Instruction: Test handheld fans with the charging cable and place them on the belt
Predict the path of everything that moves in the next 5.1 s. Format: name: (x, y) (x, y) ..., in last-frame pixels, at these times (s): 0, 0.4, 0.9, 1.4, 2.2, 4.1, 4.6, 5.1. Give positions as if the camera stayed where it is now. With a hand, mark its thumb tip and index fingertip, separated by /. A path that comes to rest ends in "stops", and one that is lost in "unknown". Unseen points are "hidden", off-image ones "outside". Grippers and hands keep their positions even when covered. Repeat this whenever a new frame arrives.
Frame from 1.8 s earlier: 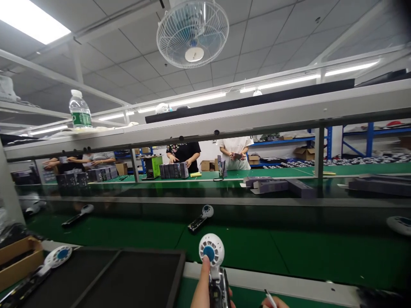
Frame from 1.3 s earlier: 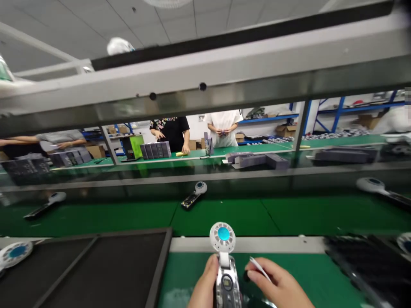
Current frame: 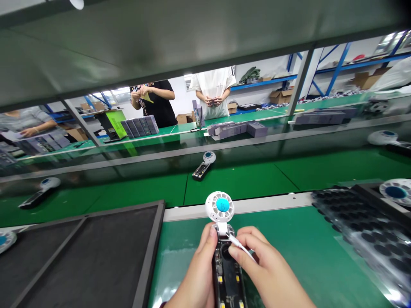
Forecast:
handheld fan with white head and black handle: (224, 248) (223, 248) (225, 251) (219, 246) (215, 243) (236, 163) stops
handheld fan with white head and black handle: (204, 165) (204, 165) (204, 165) (204, 165) (204, 165) (273, 155) (188, 229) (199, 250)
white charging cable: (239, 245) (238, 244) (234, 253) (258, 227) (234, 251) hidden (233, 267) outside
left hand: (217, 227)/(225, 230) (217, 228)/(225, 230) (214, 230)/(223, 240) (223, 237)/(219, 225) (215, 241)/(224, 224) (274, 155)/(274, 158) (197, 226)/(200, 232) (193, 240)/(208, 247)
right hand: (233, 246)/(233, 259) (232, 247)/(233, 259) (234, 254)/(237, 263) (247, 224)/(237, 225) (235, 246)/(234, 265) unknown

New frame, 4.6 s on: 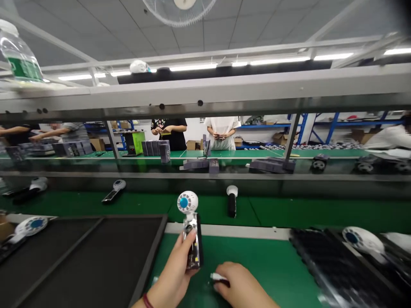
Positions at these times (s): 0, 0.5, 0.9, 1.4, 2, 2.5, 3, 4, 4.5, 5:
handheld fan with white head and black handle: (191, 228) (195, 247) (197, 246) (229, 280) (230, 279) (229, 279) (228, 281) (217, 276) (222, 277) (221, 275)
white charging cable: (218, 277) outside (233, 294) (243, 277) (239, 282) (236, 286) (238, 282) (234, 291) (237, 293) (233, 292)
left hand: (196, 230)/(197, 238) (191, 243)/(201, 254) (192, 244)/(202, 252) (221, 273)/(224, 267) (220, 273)/(225, 269) (219, 275)/(223, 267) (219, 275)/(223, 270) (216, 272)/(220, 270) (213, 271)/(219, 262) (212, 269)/(218, 262)
right hand: (218, 285)/(219, 287) outside (225, 303)/(224, 305) (236, 277)/(232, 284) (235, 280)/(228, 285) (237, 286)/(227, 283) (232, 280)/(231, 278) (232, 288)/outside (234, 290)/outside (229, 288)/outside

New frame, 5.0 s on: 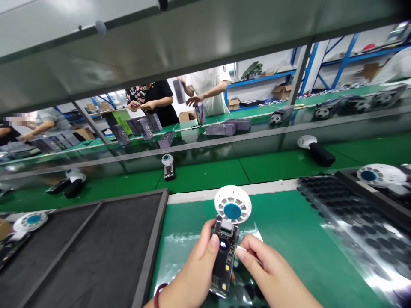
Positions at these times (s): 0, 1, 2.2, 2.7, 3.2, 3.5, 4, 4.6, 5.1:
handheld fan with white head and black handle: (227, 240) (209, 157) (250, 156) stops
handheld fan with white head and black handle: (168, 167) (168, 167) (168, 167) (203, 161) (217, 148) (216, 221) (194, 193) (208, 191) (213, 201)
white charging cable: (242, 250) (237, 234) (229, 261) (253, 228) (252, 219) (262, 222) (235, 208) (236, 213) (234, 217)
left hand: (217, 233)/(223, 224) (213, 166)/(207, 164) (229, 248)/(233, 226) (210, 166)/(207, 167) (218, 160)/(216, 159) (214, 219)/(208, 199) (219, 228)/(215, 207) (224, 228)/(216, 208) (226, 235)/(213, 211)
right hand: (237, 247)/(245, 265) (236, 233)/(243, 245) (239, 269)/(228, 265) (244, 236)/(245, 232) (236, 214)/(240, 220) (240, 230)/(242, 223) (221, 210)/(223, 216) (224, 215)/(224, 220) (223, 216)/(224, 223)

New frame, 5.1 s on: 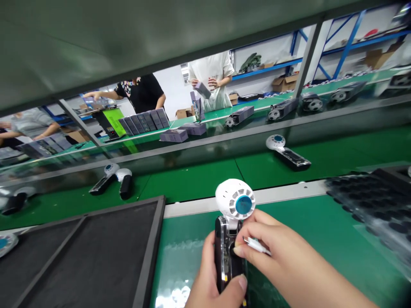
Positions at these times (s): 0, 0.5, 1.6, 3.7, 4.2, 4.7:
handheld fan with white head and black handle: (232, 240) (227, 239) (217, 249) (223, 163) stops
handheld fan with white head and black handle: (125, 182) (125, 182) (125, 182) (169, 168) (196, 165) (213, 215)
white charging cable: (257, 246) (255, 275) (291, 263) hidden hidden (295, 256)
left hand: (248, 277)/(222, 230) (245, 273)/(232, 233) (221, 250)/(226, 243) (193, 164)/(188, 160) (202, 171)/(199, 172) (234, 227)/(220, 213)
right hand: (239, 243)/(242, 257) (252, 254)/(230, 249) (282, 247)/(296, 275) unknown

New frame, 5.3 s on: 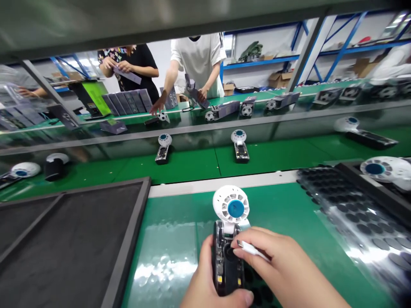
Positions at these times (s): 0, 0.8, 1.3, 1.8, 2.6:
handheld fan with white head and black handle: (229, 240) (229, 242) (228, 241) (208, 240) (207, 239)
white charging cable: (250, 249) (240, 260) (275, 228) (258, 235) (236, 260)
left hand: (252, 296)/(224, 237) (248, 294)/(224, 239) (252, 294)/(223, 237) (209, 241)/(218, 232) (209, 244)/(215, 237)
right hand: (242, 251)/(234, 258) (251, 263)/(231, 265) (252, 226)/(246, 233) (249, 228)/(249, 245) (241, 265)/(235, 273)

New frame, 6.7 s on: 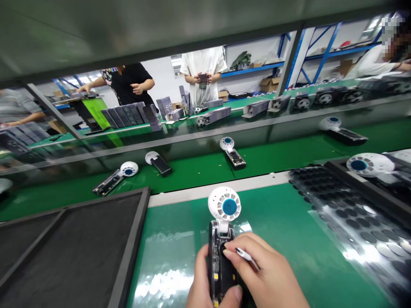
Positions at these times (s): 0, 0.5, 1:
handheld fan with white head and black handle: hidden (226, 244) (215, 249)
white charging cable: (246, 256) (247, 245) (260, 259)
right hand: (232, 251)/(225, 258) (230, 246)/(235, 221) (240, 244)/(226, 239)

